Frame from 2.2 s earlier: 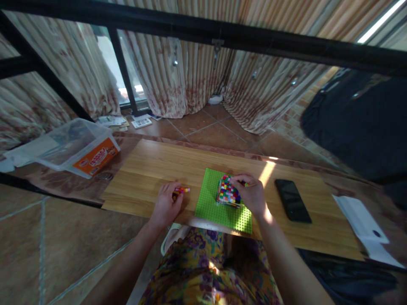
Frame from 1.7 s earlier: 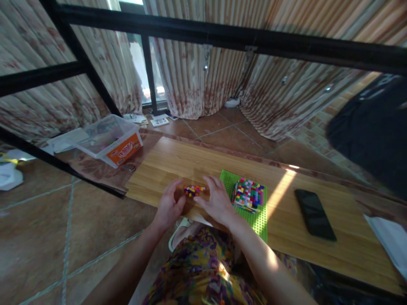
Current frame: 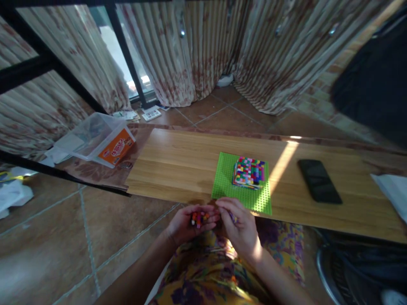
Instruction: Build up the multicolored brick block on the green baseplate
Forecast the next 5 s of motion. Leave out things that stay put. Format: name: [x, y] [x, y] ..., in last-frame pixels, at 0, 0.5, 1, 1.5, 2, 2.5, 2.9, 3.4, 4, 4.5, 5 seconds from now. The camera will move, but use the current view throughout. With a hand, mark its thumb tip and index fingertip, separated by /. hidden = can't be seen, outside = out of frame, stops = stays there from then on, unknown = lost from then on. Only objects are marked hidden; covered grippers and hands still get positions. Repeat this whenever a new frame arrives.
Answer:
handful of small multicolored bricks: [199, 219] [222, 211] [209, 191] [210, 180] [210, 177] [210, 177] [211, 178] [214, 182] stops
left hand: [200, 207]/[211, 208] [226, 200]/[236, 195] [214, 181]/[220, 179] [215, 170]/[220, 171] [214, 171]/[219, 170] [215, 172]/[220, 170] [219, 173]/[221, 171] [219, 170]/[221, 175] [218, 167]/[214, 179] [217, 169]/[222, 176] [216, 176]/[221, 176]
right hand: [223, 210]/[215, 205] [234, 209]/[227, 208] [276, 176]/[270, 174] [254, 160]/[248, 161] [255, 160]/[248, 159] [253, 157]/[256, 154] [250, 157]/[247, 158] [251, 161]/[246, 158] [218, 173]/[217, 174] [245, 166]/[240, 166] [256, 162]/[252, 163]

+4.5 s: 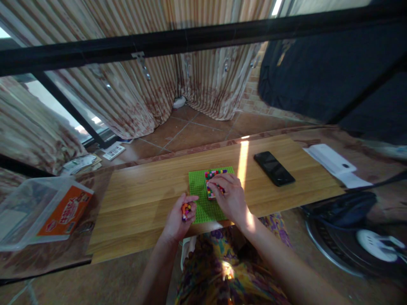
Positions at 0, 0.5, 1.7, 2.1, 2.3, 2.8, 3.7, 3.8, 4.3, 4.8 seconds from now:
left hand: [188, 195]/[196, 199] [190, 202]/[195, 199] [194, 202]/[197, 198] [196, 200]/[198, 200] [193, 195]/[197, 201] [191, 194]/[190, 208] [194, 204]/[196, 198] [195, 201]/[197, 198] [195, 197]/[197, 200] [193, 195]/[198, 199]
right hand: [210, 184]/[207, 184] [220, 174]/[217, 176] [221, 173]/[218, 170] [220, 174]/[218, 173] [205, 192]/[201, 192] [191, 201]/[190, 202] [226, 174]/[223, 175] [226, 174]/[222, 175] stops

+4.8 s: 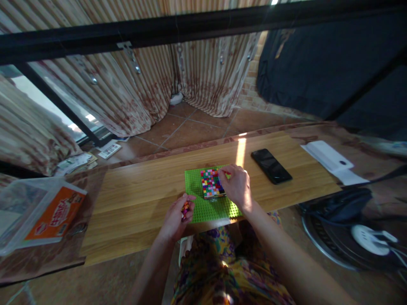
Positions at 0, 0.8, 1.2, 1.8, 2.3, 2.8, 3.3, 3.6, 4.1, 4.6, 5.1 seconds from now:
left hand: [188, 194]/[194, 199] [188, 201]/[194, 199] [190, 198]/[194, 197] [186, 194]/[189, 207] [191, 195]/[187, 211] [187, 197]/[193, 197] [184, 205]/[186, 193] [183, 201]/[186, 196] [190, 196]/[192, 196] stops
right hand: [220, 170]/[218, 174] [217, 171]/[216, 175] [208, 185]/[206, 186] [191, 202]/[193, 203] [190, 202]/[191, 204] [217, 178]/[215, 179] [221, 172]/[219, 173] [222, 172]/[219, 173] [219, 171]/[219, 173] [220, 170]/[218, 172] [223, 171]/[219, 173]

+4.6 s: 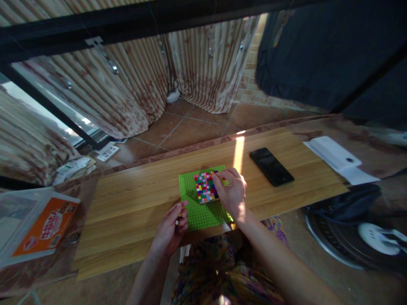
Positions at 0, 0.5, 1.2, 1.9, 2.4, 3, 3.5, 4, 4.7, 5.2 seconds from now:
left hand: [184, 206]/[187, 204] [184, 206]/[188, 205] [184, 207]/[188, 204] [185, 209]/[187, 213] [182, 208]/[186, 216] [182, 220]/[182, 205] [180, 214]/[184, 207] [176, 213]/[183, 205] [181, 216]/[183, 213] [181, 215]/[181, 213]
right hand: [215, 175]/[213, 178] [218, 176]/[214, 177] [212, 172]/[213, 176] [192, 210]/[189, 207] [186, 210]/[185, 212] [219, 176]/[216, 175] [217, 175]/[215, 175] [216, 174]/[213, 175] [213, 171]/[217, 172] [213, 180]/[213, 181]

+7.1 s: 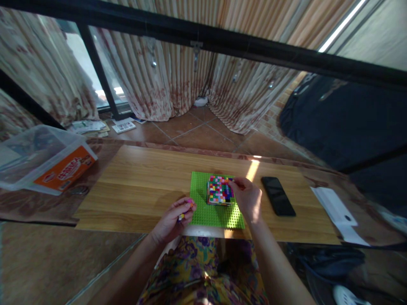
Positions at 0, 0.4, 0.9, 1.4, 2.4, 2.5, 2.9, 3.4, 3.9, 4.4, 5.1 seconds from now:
small pink brick: hidden hidden hidden hidden hidden hidden [192, 204] [192, 203] [195, 205] [199, 207] [206, 200]
left hand: [191, 206]/[192, 204] [192, 206]/[192, 204] [192, 206]/[192, 204] [192, 206]/[192, 204] [192, 207]/[192, 204] [192, 207]/[192, 204] [192, 206]/[192, 204] [192, 206]/[193, 204] [197, 209]/[196, 206] [199, 210]/[200, 213] [199, 208]/[199, 212]
right hand: [231, 181]/[231, 181] [231, 183]/[232, 183] [232, 184]/[233, 182] [232, 183]/[233, 181] [234, 183]/[234, 182] [235, 181]/[234, 180] [234, 182]/[232, 182] [235, 185]/[229, 184] [237, 189]/[232, 182] [202, 210]/[195, 204] [208, 202]/[204, 201]

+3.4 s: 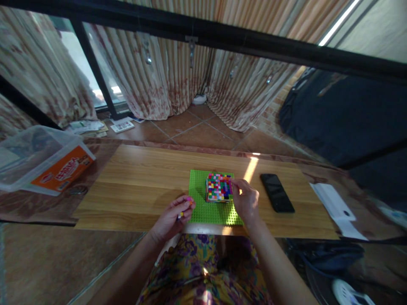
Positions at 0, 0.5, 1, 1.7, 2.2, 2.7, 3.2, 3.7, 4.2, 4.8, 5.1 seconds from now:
small pink brick: [191, 202] [194, 203] [198, 205] [204, 197] [210, 179] [210, 179] hidden hidden hidden hidden hidden
left hand: [191, 204]/[191, 202] [196, 207]/[195, 205] [197, 208]/[198, 211] [197, 206]/[198, 210] stops
right hand: [233, 183]/[227, 182] [236, 186]/[231, 180] [201, 207]/[193, 202] [206, 200]/[202, 199] [211, 180]/[209, 181] [212, 180]/[209, 182] [212, 181]/[206, 182] [209, 195]/[202, 193] [196, 207]/[191, 204] [217, 182]/[213, 182] [214, 180]/[212, 181]

